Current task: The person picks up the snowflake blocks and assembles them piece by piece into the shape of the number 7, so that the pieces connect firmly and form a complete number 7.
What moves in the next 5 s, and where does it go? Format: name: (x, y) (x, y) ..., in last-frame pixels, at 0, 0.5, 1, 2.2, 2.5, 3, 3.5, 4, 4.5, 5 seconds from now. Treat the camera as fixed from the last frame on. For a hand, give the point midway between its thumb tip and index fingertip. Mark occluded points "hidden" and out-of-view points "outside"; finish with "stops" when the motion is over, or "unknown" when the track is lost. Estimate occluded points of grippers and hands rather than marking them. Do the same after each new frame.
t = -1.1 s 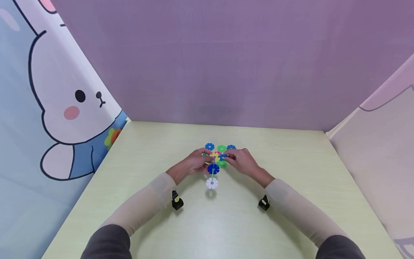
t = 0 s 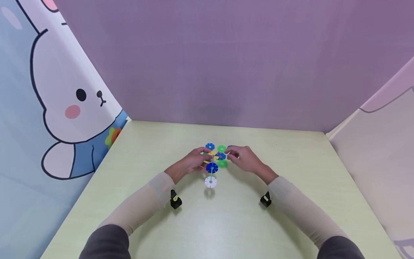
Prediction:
light green snowflake block: (222, 149) (222, 149) (222, 149) (223, 148) (226, 150) (226, 153) stops
right hand: (225, 156) (227, 149) (223, 147) (222, 148) (225, 148) (226, 151) stops

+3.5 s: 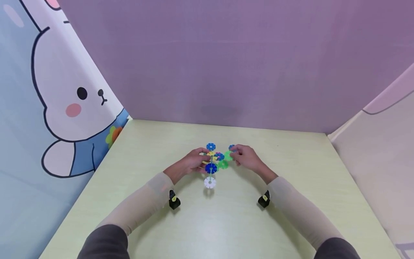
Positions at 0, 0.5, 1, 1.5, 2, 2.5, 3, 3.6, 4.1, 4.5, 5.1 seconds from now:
right hand: (229, 153) (229, 154) (229, 153) (228, 153) (227, 153) (225, 154) (229, 150) (234, 145) (234, 146) (234, 147) (236, 151)

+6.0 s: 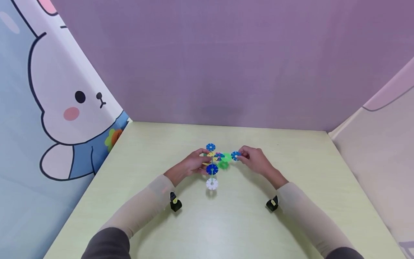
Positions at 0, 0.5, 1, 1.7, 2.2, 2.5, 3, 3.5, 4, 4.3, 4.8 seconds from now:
multicolored snowflake block assembly: (212, 166) (212, 166) (211, 165) (212, 164) (211, 166) (209, 168) (209, 170) (206, 169) (196, 168) (191, 170) (190, 170)
light green snowflake block: (227, 158) (226, 157) (225, 157) (225, 159) (226, 158) (224, 158) (224, 157) (220, 155) (209, 154) (204, 156) (203, 157)
blue snowflake block: (235, 155) (234, 156) (233, 156) (232, 158) (233, 157) (231, 157) (231, 157) (228, 156) (217, 156) (211, 156) (210, 157)
left hand: (210, 156) (210, 156) (209, 156) (210, 154) (211, 148) (220, 153) (227, 159) (224, 159) (213, 158) (208, 159) (207, 160)
right hand: (237, 157) (235, 159) (233, 159) (230, 162) (232, 161) (230, 161) (229, 161) (229, 160) (228, 161) (224, 163) (224, 165)

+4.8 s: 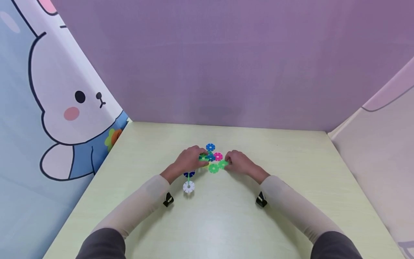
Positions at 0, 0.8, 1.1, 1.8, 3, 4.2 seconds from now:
light green snowflake block: (202, 157) (205, 158) (205, 157) (207, 158) (207, 158) (209, 163)
blue snowflake block: (210, 158) (213, 159) (214, 158) (215, 159) (215, 159) (216, 165)
left hand: (207, 160) (209, 161) (210, 161) (211, 161) (211, 161) (213, 167)
right hand: (224, 165) (224, 159) (223, 158) (223, 158) (224, 151) (217, 154)

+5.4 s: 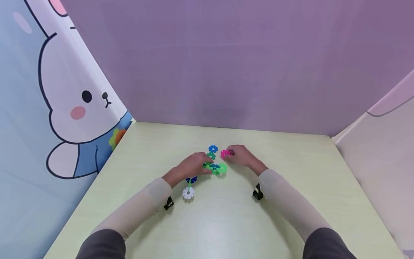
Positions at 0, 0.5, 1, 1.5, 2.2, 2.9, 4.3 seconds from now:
multicolored snowflake block assembly: (192, 176) (192, 175) (191, 174) (191, 175) (194, 172) (193, 172) (197, 167)
pink snowflake block: (225, 154) (228, 157) (230, 162) (231, 165) (231, 162) (229, 159) (225, 160)
left hand: (211, 169) (211, 168) (210, 166) (210, 166) (212, 164) (210, 163) (218, 164)
right hand: (224, 157) (227, 161) (229, 166) (230, 169) (230, 166) (227, 163) (222, 165)

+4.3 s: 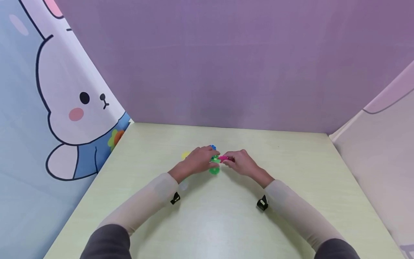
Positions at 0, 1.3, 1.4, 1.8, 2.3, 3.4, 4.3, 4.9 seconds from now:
multicolored snowflake block assembly: (196, 165) (190, 164) (189, 163) (185, 165) (185, 164) stops
light green snowflake block: (216, 160) (207, 159) (206, 160) (202, 161) stops
pink snowflake block: (224, 158) (215, 159) (214, 159) (209, 161) stops
dark green snowflake block: (211, 153) (211, 153) (211, 153) (211, 153) (211, 153) (212, 149) (215, 155) (216, 162)
left hand: (217, 161) (210, 162) (209, 162) (204, 163) stops
right hand: (221, 162) (221, 157) (220, 156) (218, 152) (211, 152) (210, 149) (215, 154) (216, 161)

